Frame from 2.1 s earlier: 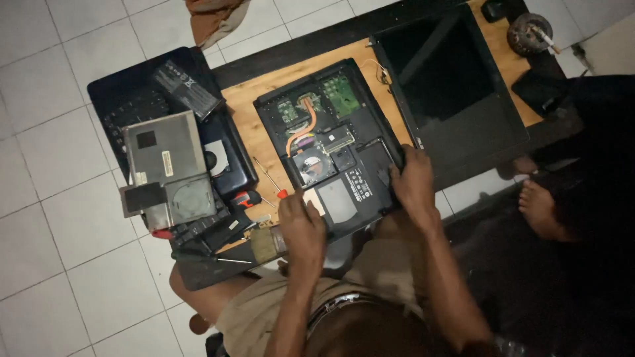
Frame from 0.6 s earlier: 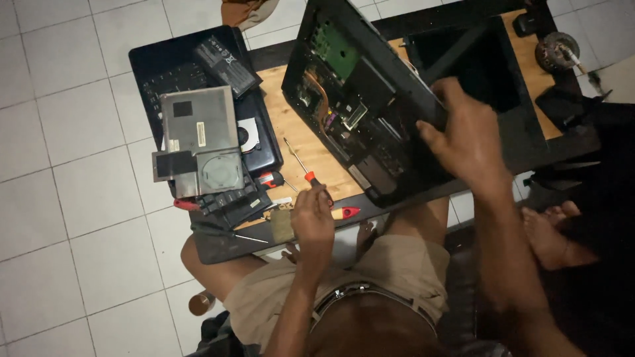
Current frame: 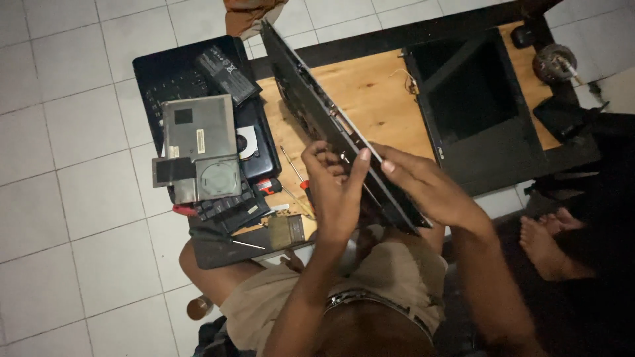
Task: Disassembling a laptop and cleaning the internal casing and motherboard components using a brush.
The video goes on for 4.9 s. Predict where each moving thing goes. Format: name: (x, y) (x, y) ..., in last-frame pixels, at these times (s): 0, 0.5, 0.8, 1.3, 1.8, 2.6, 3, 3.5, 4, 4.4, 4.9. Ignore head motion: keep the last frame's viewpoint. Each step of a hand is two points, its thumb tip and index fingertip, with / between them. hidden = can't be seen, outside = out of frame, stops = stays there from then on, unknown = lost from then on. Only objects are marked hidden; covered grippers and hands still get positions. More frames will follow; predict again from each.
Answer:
laptop base with green motherboard: (332, 134) (319, 159) (299, 155) (298, 163) (335, 164) (343, 148) (341, 149) (343, 146) (348, 131) (349, 132) (298, 117)
silver laptop palmrest casing: (347, 124) (356, 130) (373, 122) (470, 122) (533, 146) (551, 156) (545, 151) (540, 151) (541, 145) (498, 133) (413, 140)
left hand: (370, 153)/(326, 144) (331, 178)/(296, 159) (310, 158)/(277, 166) (290, 176)/(296, 182) (290, 167)/(328, 183) (305, 173)/(336, 183) (310, 174)/(311, 170) (306, 167)/(318, 180) (324, 153)/(302, 153) (320, 162)/(305, 158) (319, 161)/(311, 169)
right hand: (383, 163)/(360, 148) (385, 174)/(370, 151) (419, 157)/(412, 139) (533, 160)/(521, 146) (590, 208)/(591, 189) (614, 216)/(612, 197) (614, 212)/(617, 188) (605, 215)/(603, 194) (604, 209)/(611, 197) (551, 186)/(552, 175) (470, 176)/(468, 172)

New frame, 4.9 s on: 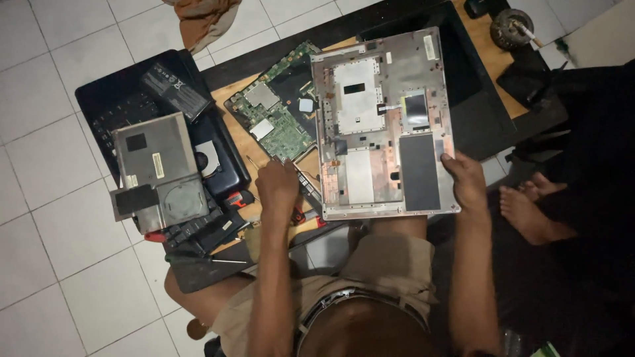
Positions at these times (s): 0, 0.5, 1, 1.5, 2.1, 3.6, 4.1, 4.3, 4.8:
silver laptop palmrest casing: (382, 127) (373, 134) (372, 134) (365, 136) (339, 143) (138, 163) (153, 160) (157, 160) (162, 157)
left hand: (288, 164)/(283, 173) (319, 179)/(313, 165) (327, 195)/(318, 172) (329, 192)/(299, 175) (298, 204)/(279, 169) (94, 201)/(96, 193) (101, 195)/(103, 211) (103, 198)/(107, 207) (111, 197)/(106, 201)
right hand: (443, 156)/(441, 152) (446, 161)/(443, 157) (442, 163)/(437, 164) (479, 195)/(442, 165) (419, 183)/(417, 161) (360, 221)/(353, 220) (337, 230)/(332, 227) (306, 244)/(294, 236) (301, 236)/(295, 225)

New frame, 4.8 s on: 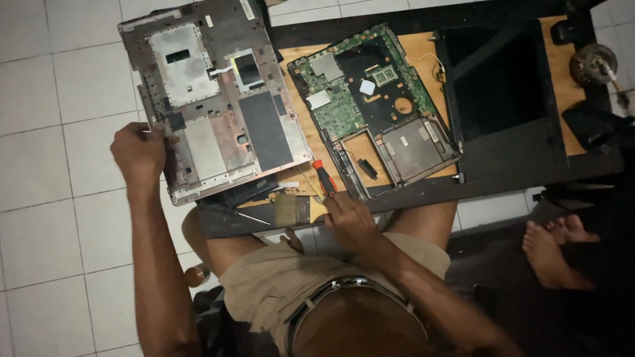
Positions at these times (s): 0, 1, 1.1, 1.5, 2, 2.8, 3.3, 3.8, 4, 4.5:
silver laptop palmrest casing: (213, 101) (202, 96) (203, 94) (283, 92) (343, 115) (361, 115) (380, 101) (394, 90) (383, 86) (406, 124)
paintbrush with yellow and red handle: (314, 208) (368, 199) (374, 196) (445, 152) (468, 163) (403, 232) (434, 192) (399, 208) (404, 205) (414, 127)
left hand: (158, 126)/(151, 128) (129, 121)/(144, 124) (126, 122)/(144, 125) (200, 134)/(216, 137) (296, 163)/(291, 152) (307, 174)/(313, 184) (344, 155)/(352, 153) (345, 141)/(360, 142) (332, 142)/(350, 143) (373, 184)/(370, 176)
right hand: (328, 213)/(325, 200) (374, 219)/(380, 210) (379, 214)/(382, 207) (413, 169)/(425, 164) (440, 174)/(476, 143) (409, 265)/(388, 247) (410, 177)/(417, 154) (374, 217)/(371, 209) (369, 194)/(358, 174) (381, 127)/(367, 118)

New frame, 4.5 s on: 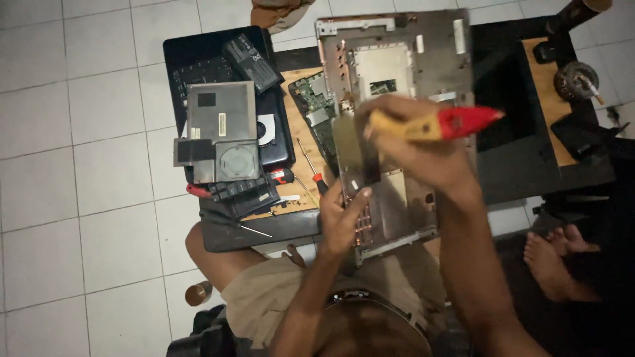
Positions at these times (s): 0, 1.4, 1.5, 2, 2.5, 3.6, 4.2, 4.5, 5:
silver laptop palmrest casing: (397, 134) (383, 140) (381, 138) (372, 109) (355, 119) (362, 128) (371, 128) (383, 136) (383, 151)
paintbrush with yellow and red handle: (399, 132) (396, 110) (388, 142) (398, 214) (493, 170) (493, 206) (525, 211) (489, 177) (530, 153)
left hand: (368, 192)/(365, 185) (358, 194)/(355, 194) (360, 192)/(354, 192) (330, 157)/(345, 181) (315, 166)/(327, 166) (328, 173)/(322, 170) (330, 172)/(329, 168) (337, 182)/(336, 179) (333, 197)/(333, 193)
right hand: (371, 134)/(357, 127) (359, 134)/(348, 100) (350, 156)/(331, 135) (375, 238)/(362, 215) (451, 154)/(458, 137) (453, 211)/(445, 195) (484, 213)/(480, 181) (453, 173)/(445, 154) (506, 133)/(504, 116)

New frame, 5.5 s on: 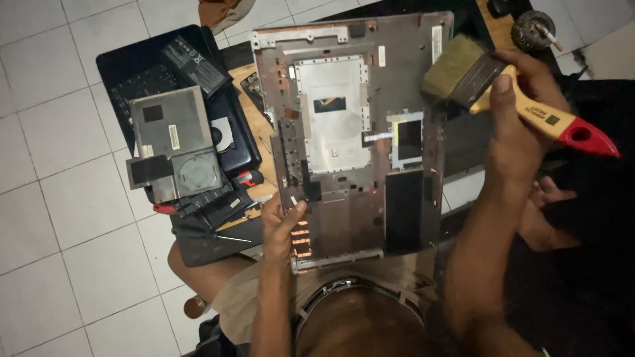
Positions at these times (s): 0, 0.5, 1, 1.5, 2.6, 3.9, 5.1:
silver laptop palmrest casing: (355, 147) (367, 160) (373, 165) (371, 158) (362, 126) (323, 93) (291, 72)
paintbrush with yellow and red handle: (508, 97) (460, 69) (415, 69) (383, 86) (364, 184) (448, 180) (425, 191)
left hand: (305, 203)/(305, 192) (323, 214)/(321, 217) (334, 215)/(334, 216) (331, 207)/(335, 201) (309, 174)/(327, 190) (289, 137)/(288, 132) (277, 129)/(271, 124)
right hand: (500, 74)/(500, 57) (419, 61)/(434, 28) (381, 64)/(388, 27) (347, 88)/(354, 67) (334, 205)/(319, 183) (433, 158)/(432, 141) (411, 165)/(415, 147)

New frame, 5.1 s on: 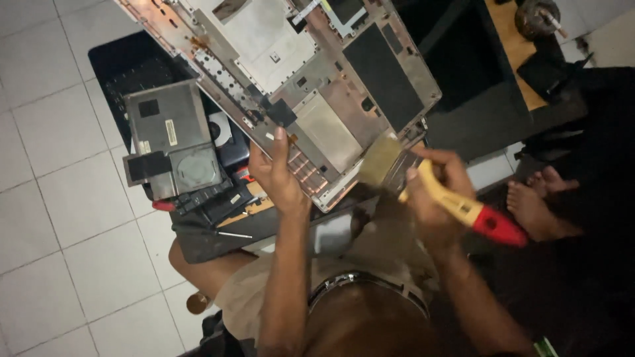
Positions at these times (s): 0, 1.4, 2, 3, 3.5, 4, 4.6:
silver laptop palmrest casing: (293, 69) (352, 142) (369, 145) (308, 111) (319, 128) (353, 150) (307, 142)
paintbrush with yellow and red handle: (432, 188) outside (359, 69) (455, 171) (506, 130) (484, 111) (512, 138)
left hand: (279, 128)/(274, 123) (307, 194)/(307, 190) (320, 198)/(323, 193) (286, 168)/(280, 165) (289, 187)/(285, 184) (308, 204)/(308, 198) (265, 200)/(257, 193)
right hand: (416, 162)/(421, 144) (404, 12)/(422, 18) (338, 49)/(330, 38) (423, 165)/(426, 138) (476, 118)/(473, 98) (450, 101)/(449, 84) (527, 119)/(496, 113)

